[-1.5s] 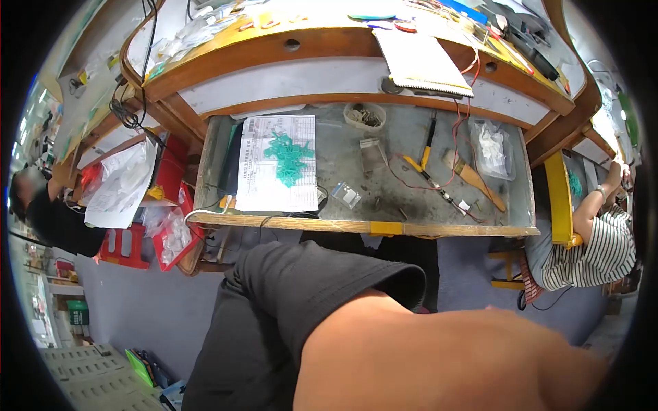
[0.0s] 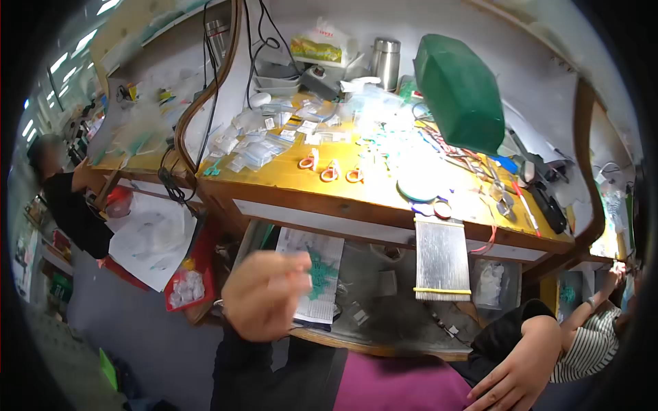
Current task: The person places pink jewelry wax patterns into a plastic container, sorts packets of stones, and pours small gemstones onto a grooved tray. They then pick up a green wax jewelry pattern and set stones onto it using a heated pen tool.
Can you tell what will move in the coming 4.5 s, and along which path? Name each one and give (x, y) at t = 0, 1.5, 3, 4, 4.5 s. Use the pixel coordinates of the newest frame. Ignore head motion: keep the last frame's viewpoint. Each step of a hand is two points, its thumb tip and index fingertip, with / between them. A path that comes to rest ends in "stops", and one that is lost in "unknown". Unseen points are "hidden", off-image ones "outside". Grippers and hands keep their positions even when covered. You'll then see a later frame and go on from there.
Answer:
clear plastic container lined with tissue: (156, 233) (164, 230) (364, 303) hidden hidden
left hand: (297, 278)/(305, 277) (163, 245)/(166, 239) (307, 165)/(301, 141) (305, 165)/(298, 145) (303, 163)/(295, 145)
right hand: (521, 409)/outside (496, 397)/outside (398, 283)/(372, 275) unknown

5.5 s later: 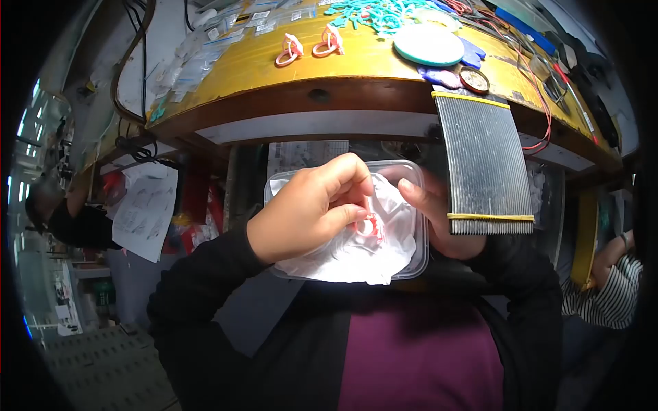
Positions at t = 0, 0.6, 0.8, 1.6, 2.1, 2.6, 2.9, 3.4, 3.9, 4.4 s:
pink wax ring pattern: (368, 225) (372, 214) (373, 210) (384, 197) (378, 200) (374, 201) (372, 204) (384, 200) (392, 197) (359, 213)
pink wax ring pattern: (289, 51) (289, 51) (289, 51) (292, 47) (332, 174) (354, 198) (346, 200) (359, 196) (364, 193) (332, 211)
pink wax ring pattern: (328, 43) (328, 43) (328, 43) (328, 43) (328, 43) (328, 43) (328, 43) (333, 41) (326, 107) (302, 209)
clear plastic container lined with tissue: (347, 223) (351, 219) (347, 212) (359, 199) (357, 202) (349, 205) (350, 207) (361, 201) (362, 198) (335, 219)
left hand: (358, 210)/(363, 196) (313, 187)/(327, 172) (254, 97)/(247, 72) (292, 58)/(273, 45) (319, 187)/(317, 185) (350, 210)/(350, 201) (312, 176)/(304, 168) (323, 52)/(309, 38) (317, 125)/(308, 115) (300, 223)/(293, 213)
right hand: (403, 187)/(377, 180) (403, 178)/(380, 183) (406, 177)/(382, 173) (408, 173)/(394, 159) (409, 177)/(400, 165) (402, 177)/(385, 165) (404, 180)/(389, 170) (423, 172)/(402, 167) (417, 190)/(401, 175) (390, 191)/(372, 174)

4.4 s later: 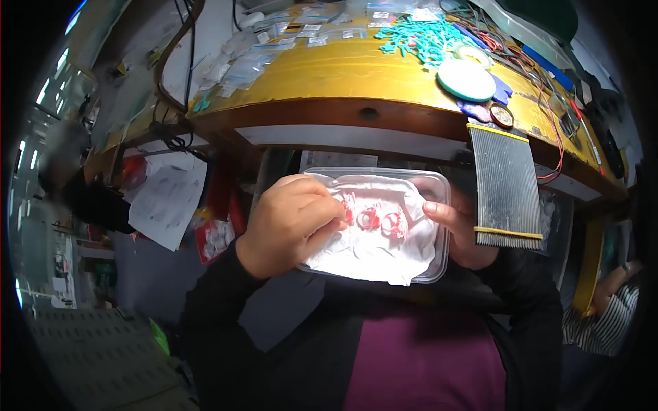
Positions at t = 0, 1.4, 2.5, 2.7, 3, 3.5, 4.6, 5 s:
pink wax ring pattern: (393, 223) (265, 234) (318, 211) (336, 255) (353, 290) (364, 283) (369, 274) (372, 273)
pink wax ring pattern: (368, 219) (246, 230) (290, 201) (308, 243) (335, 279) (348, 277) (352, 272) (354, 271)
pink wax ring pattern: (343, 214) (227, 226) (261, 192) (283, 230) (317, 267) (334, 271) (336, 267) (337, 266)
clear plastic container lined with tissue: (372, 226) (247, 236) (293, 215) (310, 254) (334, 284) (351, 285) (349, 281) (352, 280)
clear plastic lid marked KD1097: hidden hidden hidden hidden (447, 342) (366, 276) (359, 277) (354, 278)
left hand: (341, 226)/(337, 216) (203, 283)/(201, 280) (229, 262)/(221, 257) (247, 284)/(246, 283) (291, 303)/(295, 304) (316, 307)/(322, 306) (307, 325)/(288, 303) (302, 297)/(302, 277)
right hand: (425, 205)/(408, 189) (628, 197)/(625, 189) unknown

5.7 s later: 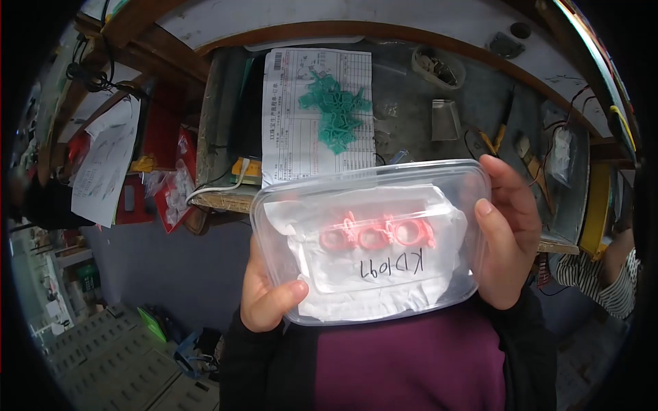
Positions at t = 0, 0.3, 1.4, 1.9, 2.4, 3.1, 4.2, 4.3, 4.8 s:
pink wax ring pattern: (411, 232) (414, 248) (428, 238) (432, 227) (456, 209) (458, 181) (493, 155) (488, 150) hidden
pink wax ring pattern: (373, 236) (371, 252) (386, 244) (390, 233) (416, 213) (426, 181) (469, 158) (463, 153) hidden
pink wax ring pattern: (336, 236) (332, 250) (347, 245) (352, 234) (378, 214) (391, 175) (442, 160) (435, 156) (418, 130)
clear plastic container lined with tissue: (370, 247) (370, 262) (380, 256) (382, 245) (414, 227) (426, 188) (472, 176) (466, 168) (440, 158)
clear plastic lid marked KD1097: (370, 241) (370, 259) (380, 252) (379, 240) (407, 216) (419, 182) hidden hidden hidden
left hand: (299, 290)/(288, 194) (292, 305)/(290, 196) (277, 318)/(302, 197) (221, 267)/(315, 187) (243, 221)/(341, 156) (305, 155)/(353, 135) (388, 139)/(412, 101) (381, 139)/(406, 102) (364, 113)/(384, 80)
right hand: (478, 208)/(480, 158) (490, 204)/(489, 166) (494, 167)/(468, 164) (501, 152)/(469, 148) (523, 143)/(499, 135) (513, 135)/(495, 130) unknown

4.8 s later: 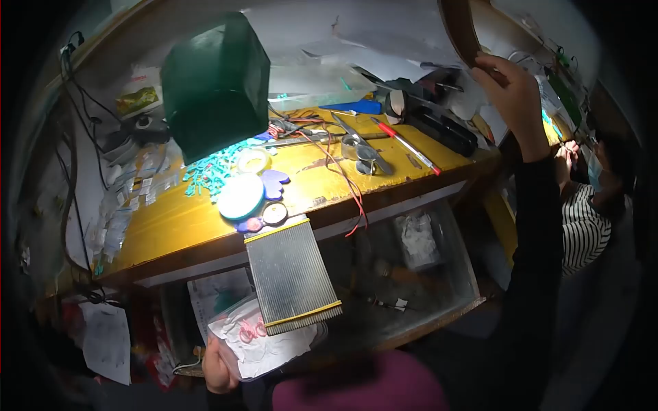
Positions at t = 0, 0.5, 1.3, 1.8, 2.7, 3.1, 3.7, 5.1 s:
pink wax ring pattern: hidden hidden (266, 327) (325, 345) (520, 295) (439, 7) hidden hidden
pink wax ring pattern: hidden hidden (250, 337) (304, 351) (495, 285) (427, 2) hidden hidden
pink wax ring pattern: (248, 332) (249, 340) (235, 344) (285, 358) (471, 275) outside hidden hidden
clear plastic container lined with tissue: (265, 339) (269, 347) (254, 337) (308, 357) (485, 295) (407, 4) (280, 49) hidden
left hand: (217, 338)/(227, 313) (216, 342)/(229, 321) (207, 351)/(215, 327) (245, 358)/(263, 337) (386, 369)/(393, 320) (331, 359)/(335, 317) (298, 351)/(301, 330) (292, 367)/(292, 340)
right hand: (478, 71)/(480, 58) (484, 96)/(488, 87) (435, 69)/(421, 57) (419, 316)/(418, 295) (568, 308)/(571, 299) (482, 21)/(481, 13) (303, 42)/(301, 43) (411, 261)/(404, 240)

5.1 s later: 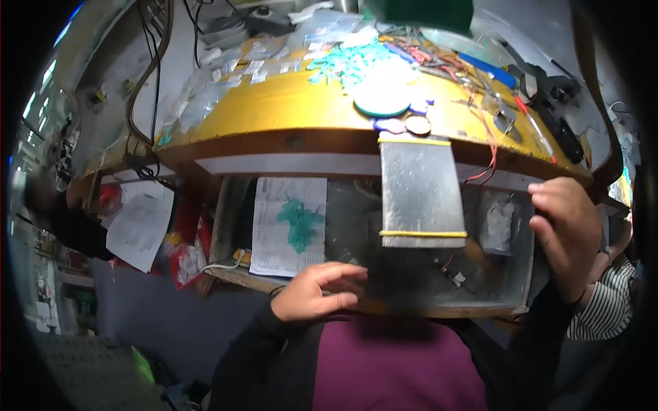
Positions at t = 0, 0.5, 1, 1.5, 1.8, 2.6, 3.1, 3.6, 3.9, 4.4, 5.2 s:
black heated pen with white band and yellow tape: (448, 271) (448, 271) (432, 254) (423, 277) (406, 312) (486, 304) (474, 314) (461, 296) (519, 268) (508, 301) (477, 320)
small brass pen tip sleeve: hidden hidden hidden hidden hidden hidden (417, 326) (413, 313) (378, 316) (396, 304) (424, 284)
left hand: (353, 301)/(365, 271) (249, 251)/(250, 244) (263, 250)/(260, 243) (361, 187)/(360, 156) (377, 162)/(381, 146) (332, 268)/(333, 267) (404, 335)/(387, 326) (400, 321)/(405, 320) (366, 329)/(365, 323) (402, 283)/(399, 281) (422, 286)/(420, 274)
right hand: (534, 222)/(540, 197) (411, 308)/(406, 291) (434, 262)/(440, 258) (407, 269)/(420, 249) (420, 266)/(425, 253) (470, 303)/(478, 299) (479, 319)/(486, 304) (473, 296)/(469, 284) (532, 266)/(527, 263) (514, 310)/(521, 303) (475, 329)/(483, 326)

